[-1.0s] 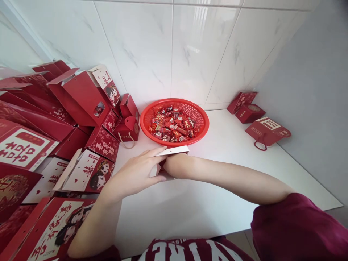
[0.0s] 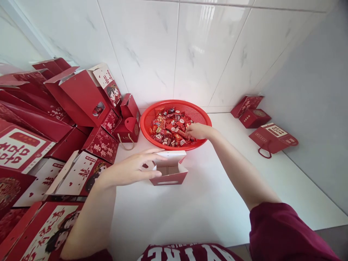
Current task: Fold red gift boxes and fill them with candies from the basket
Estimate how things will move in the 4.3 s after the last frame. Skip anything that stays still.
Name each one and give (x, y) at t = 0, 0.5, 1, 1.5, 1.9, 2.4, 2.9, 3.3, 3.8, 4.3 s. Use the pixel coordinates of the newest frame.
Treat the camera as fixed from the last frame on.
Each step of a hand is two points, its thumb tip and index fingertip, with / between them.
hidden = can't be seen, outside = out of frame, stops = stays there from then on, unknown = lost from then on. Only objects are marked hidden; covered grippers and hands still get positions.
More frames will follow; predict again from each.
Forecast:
long red candy stick packet: (184, 135) (182, 134) (181, 133) (177, 130) (165, 154) (162, 154) (165, 154) (163, 159) (163, 164) (165, 158)
left hand: (161, 172)/(169, 159) (162, 175)/(171, 158) (165, 192)/(174, 166) (167, 173)/(169, 160) (163, 158)/(162, 162) (159, 155)/(153, 167) (157, 160)/(158, 163) (162, 164)/(162, 162) (157, 165)/(164, 166) (155, 163)/(147, 170)
right hand: (187, 134)/(187, 139) (181, 140)/(180, 140) (181, 128)/(178, 130) (180, 140)/(180, 131) (177, 156)/(168, 152) (174, 154)/(166, 153) (170, 161)/(168, 153) (170, 162)/(167, 162) (165, 171)/(164, 164) (173, 160)/(178, 163)

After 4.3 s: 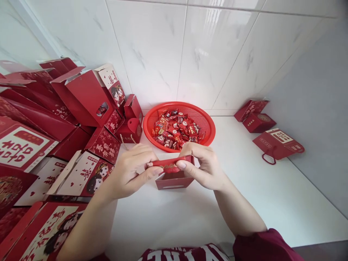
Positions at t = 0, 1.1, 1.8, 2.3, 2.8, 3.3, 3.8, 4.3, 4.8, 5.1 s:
red gift box with oval window: (174, 179) (176, 176) (175, 174) (175, 177) (170, 180) (160, 183) (129, 180) (68, 172) (135, 178) (197, 205)
long red candy stick packet: (170, 163) (198, 156) hidden hidden hidden hidden hidden hidden hidden hidden
red gift box with tan rope handle: (130, 131) (130, 131) (130, 131) (130, 131) (130, 131) (130, 131) (128, 128) (141, 162) (159, 209) (162, 240)
left hand: (159, 167)/(150, 173) (168, 187)/(172, 176) (165, 176)/(167, 168) (169, 181)/(171, 165) (159, 170)/(170, 171) (151, 171)/(145, 183) unknown
right hand: (178, 165)/(183, 168) (199, 161)/(195, 156) (199, 170)/(192, 159) (187, 168)/(187, 171) unknown

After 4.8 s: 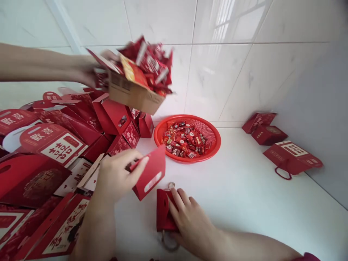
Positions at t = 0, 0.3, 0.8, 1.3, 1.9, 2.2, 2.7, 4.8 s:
red gift box with oval window: (150, 172) (195, 196) (177, 188) (137, 170) (133, 148) (138, 137) (142, 134) (141, 134)
red gift box with tan rope handle: (166, 211) (169, 243) (175, 244) (176, 239) (176, 239) (176, 239) (171, 236) hidden
orange and red snack packet: (132, 71) (132, 71) (156, 141) (168, 175) (182, 137) (183, 136) (185, 133) (185, 133)
left hand: (144, 160)/(141, 166) (192, 201)/(187, 204) (166, 179)/(166, 184) (121, 162)/(117, 163) (123, 140)/(117, 141) (132, 131)/(129, 131) (138, 128)/(135, 129) unknown
right hand: (167, 234)/(164, 196) outside/(167, 217) outside/(172, 219) (170, 185)/(166, 172) (183, 145)/(179, 134) (181, 153)/(178, 138) outside/(160, 216) (210, 162)/(204, 150)

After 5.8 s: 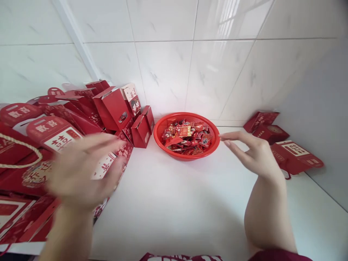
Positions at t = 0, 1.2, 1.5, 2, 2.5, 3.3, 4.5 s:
red gift box with cream label and red handle: (295, 157) (307, 126) (223, 171) (179, 176) (180, 184) stops
left hand: (123, 159)/(121, 143) (194, 189)/(202, 180) (175, 175)/(167, 183) (171, 163)/(177, 159) (181, 177)/(168, 187) (170, 176)/(164, 186) (178, 203)/(169, 160)
right hand: (228, 143)/(222, 137) (334, 141)/(342, 144) (266, 159)/(263, 157) (196, 181)/(194, 186) (187, 175)/(185, 179) (187, 174)/(194, 184) (180, 210)/(193, 161)

